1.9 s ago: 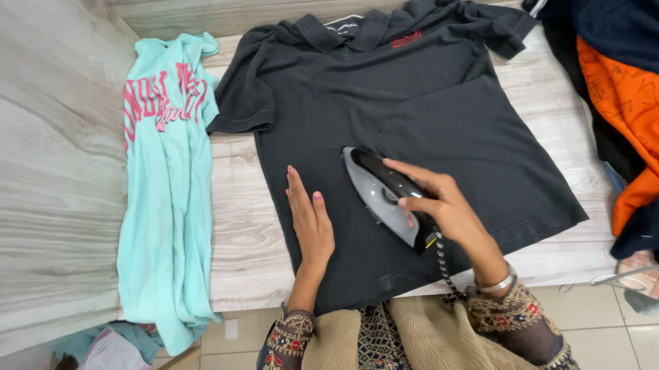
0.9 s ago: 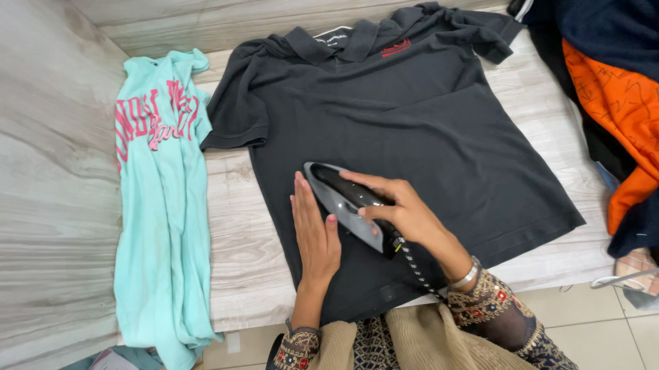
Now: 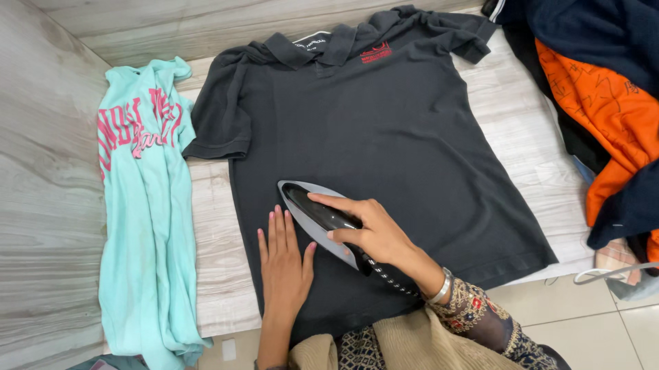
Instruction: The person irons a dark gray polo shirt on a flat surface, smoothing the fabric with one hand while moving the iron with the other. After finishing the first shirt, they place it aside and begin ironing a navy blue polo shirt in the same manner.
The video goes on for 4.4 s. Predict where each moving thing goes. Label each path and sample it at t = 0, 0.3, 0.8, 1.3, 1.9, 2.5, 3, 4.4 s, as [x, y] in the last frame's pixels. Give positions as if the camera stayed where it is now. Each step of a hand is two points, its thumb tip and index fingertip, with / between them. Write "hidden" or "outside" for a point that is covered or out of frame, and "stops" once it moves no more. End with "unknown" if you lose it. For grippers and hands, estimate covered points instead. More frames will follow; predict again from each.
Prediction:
black and gray iron: [327, 224] [374, 195] [464, 172] [296, 224] [423, 156] [331, 205] [487, 159] [436, 152]
left hand: [311, 239]/[285, 211] [304, 245]/[278, 216] [324, 206]/[300, 175] [283, 216]/[245, 194] [325, 215]/[304, 187] [306, 224]/[285, 199] [305, 230]/[279, 205] [310, 200]/[288, 176]
right hand: [336, 238]/[314, 196] [383, 202]/[374, 160] [467, 180]/[476, 137] [305, 228]/[277, 193] [434, 155]/[429, 115] [341, 217]/[321, 175] [502, 159]/[507, 118] [446, 151]/[448, 111]

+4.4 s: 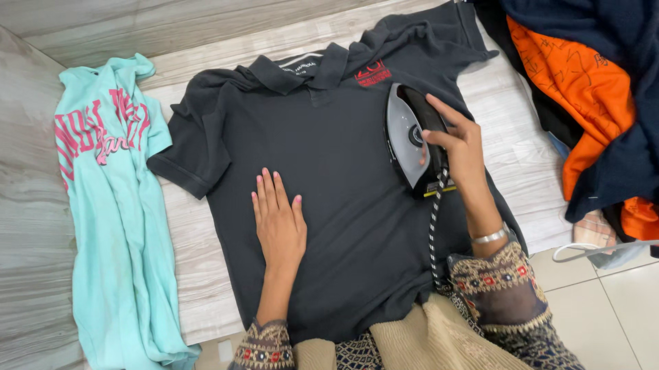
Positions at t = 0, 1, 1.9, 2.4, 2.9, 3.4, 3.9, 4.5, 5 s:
black and gray iron: [418, 140] [298, 220] [335, 191] [436, 167] [458, 166] [514, 144] [528, 131] stops
dark gray polo shirt with red logo: [342, 185] [342, 185] [342, 185] [342, 185] [342, 185] [338, 168] [349, 201] [332, 223] [349, 225]
left hand: [297, 196]/[273, 174] [216, 220]/[203, 194] [283, 203]/[264, 181] [302, 180]/[273, 164] [378, 145]/[361, 115] [314, 119]/[294, 96] [361, 208]/[343, 178] [269, 160]/[242, 129] [351, 203]/[350, 186]
right hand: [428, 138]/[428, 99] [311, 239]/[277, 203] [345, 193]/[316, 161] [454, 168]/[442, 129] [479, 166]/[475, 122] [544, 136]/[553, 97] [372, 135]/[372, 91] [365, 173]/[367, 139] [365, 186]/[362, 168]

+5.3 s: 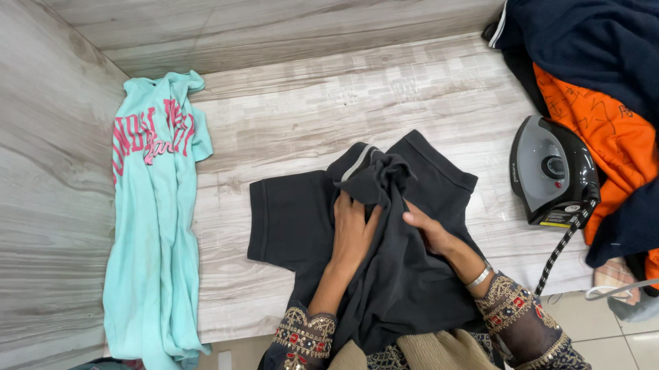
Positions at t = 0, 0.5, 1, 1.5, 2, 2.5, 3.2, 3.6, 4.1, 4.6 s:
dark gray polo shirt with red logo: [383, 247] [320, 244] [233, 234] [154, 238] [170, 204] stops
navy polo shirt with white trim: [597, 51] [597, 51] [597, 51] [597, 51] [597, 51] outside [542, 83] [338, 160] [396, 229] [396, 226]
left hand: [381, 206]/[367, 183] [277, 227]/[297, 201] [269, 320]/[256, 286] [165, 300]/[123, 294] [398, 166]/[388, 141] [419, 177]/[418, 151] [310, 177]/[313, 163] [290, 181]/[273, 161] [367, 250]/[352, 229] [253, 154]/[244, 151]
right hand: [406, 214]/[387, 195] [303, 174]/[287, 194] [133, 57]/[124, 91] [250, 137]/[252, 102] [406, 209]/[400, 181] outside [393, 121]/[395, 94] [363, 191]/[355, 162] [424, 243]/[428, 224] [514, 162]/[523, 128]

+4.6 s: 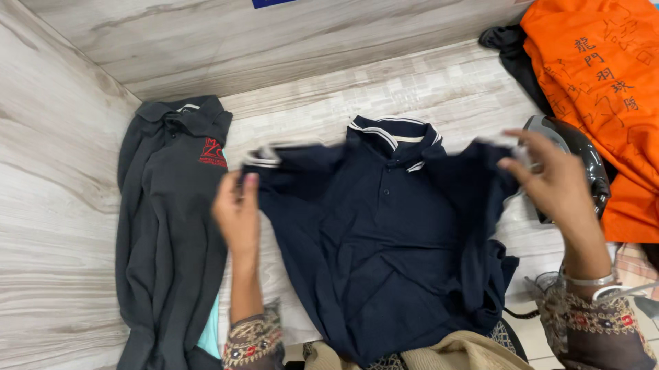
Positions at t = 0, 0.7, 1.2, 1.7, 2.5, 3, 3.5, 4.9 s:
navy polo shirt with white trim: [389, 236] [383, 225] [361, 134] [369, 168] [360, 136] [354, 169] [363, 160] [376, 171]
left hand: [252, 175]/[244, 173] [326, 208]/[299, 195] [317, 115]/[293, 101] [319, 190]/[302, 168] [393, 193]/[395, 180] [287, 286]/[299, 272] [368, 170]/[357, 147] [303, 196]/[292, 185]
right hand: [501, 170]/[506, 138] [421, 211]/[428, 180] [387, 104]/[398, 67] [415, 156]/[425, 124] [398, 105]/[410, 81] [395, 110]/[406, 84] [403, 126]/[403, 110] [422, 169]/[423, 140]

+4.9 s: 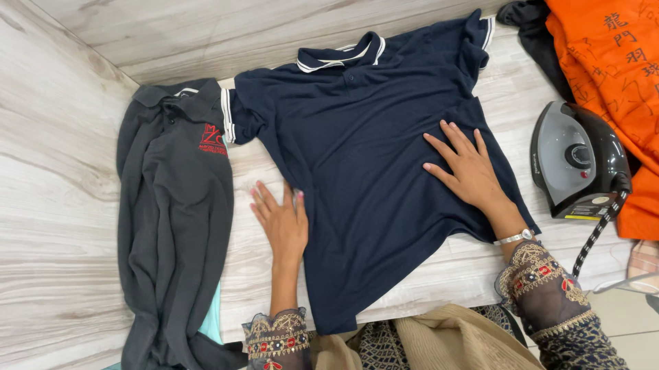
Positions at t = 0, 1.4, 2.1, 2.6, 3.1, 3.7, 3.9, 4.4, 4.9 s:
black and gray iron: [580, 160] [580, 160] [580, 160] [580, 160] [580, 160] [580, 160] [580, 160] [577, 147] [454, 171]
navy polo shirt with white trim: [376, 170] [381, 191] [367, 139] [376, 157] [373, 150] [378, 166] stops
left hand: [299, 197]/[287, 185] [302, 239]/[288, 213] [286, 127]/[262, 109] [280, 242]/[255, 231] [317, 217]/[290, 193] [235, 280]/[226, 261] [285, 227]/[276, 209] [370, 206]/[359, 178] [274, 254]/[266, 237]
right hand: [425, 168]/[426, 136] [465, 227]/[467, 192] [434, 97]/[452, 64] [457, 170]/[459, 142] [454, 175]/[457, 147] [456, 175]/[461, 148] [444, 196]/[446, 167] [572, 147]/[645, 105] [461, 199]/[468, 141]

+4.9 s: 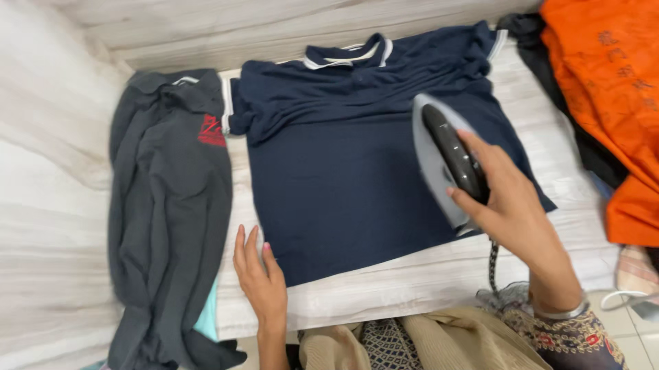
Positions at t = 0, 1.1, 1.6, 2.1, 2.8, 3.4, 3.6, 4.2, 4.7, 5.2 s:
black and gray iron: [451, 164] [301, 302] [323, 260] [260, 273] [353, 169] [286, 225] [274, 196] [304, 222] [431, 187] [339, 225]
left hand: [264, 246]/[256, 229] [258, 238]/[262, 221] [245, 258]/[239, 235] [234, 266]/[204, 246] [287, 250]/[264, 228] [232, 224]/[211, 210] [246, 218]/[222, 203] [265, 215]/[242, 192] [300, 209]/[280, 189] [285, 213]/[270, 190]
right hand: [456, 194]/[466, 135] [322, 309]/[290, 297] [338, 261]/[321, 229] [270, 275]/[247, 249] [347, 152]/[340, 126] [277, 225]/[250, 204] [264, 188]/[243, 167] [291, 212]/[277, 188] [423, 175]/[420, 146] [335, 235]/[318, 205]

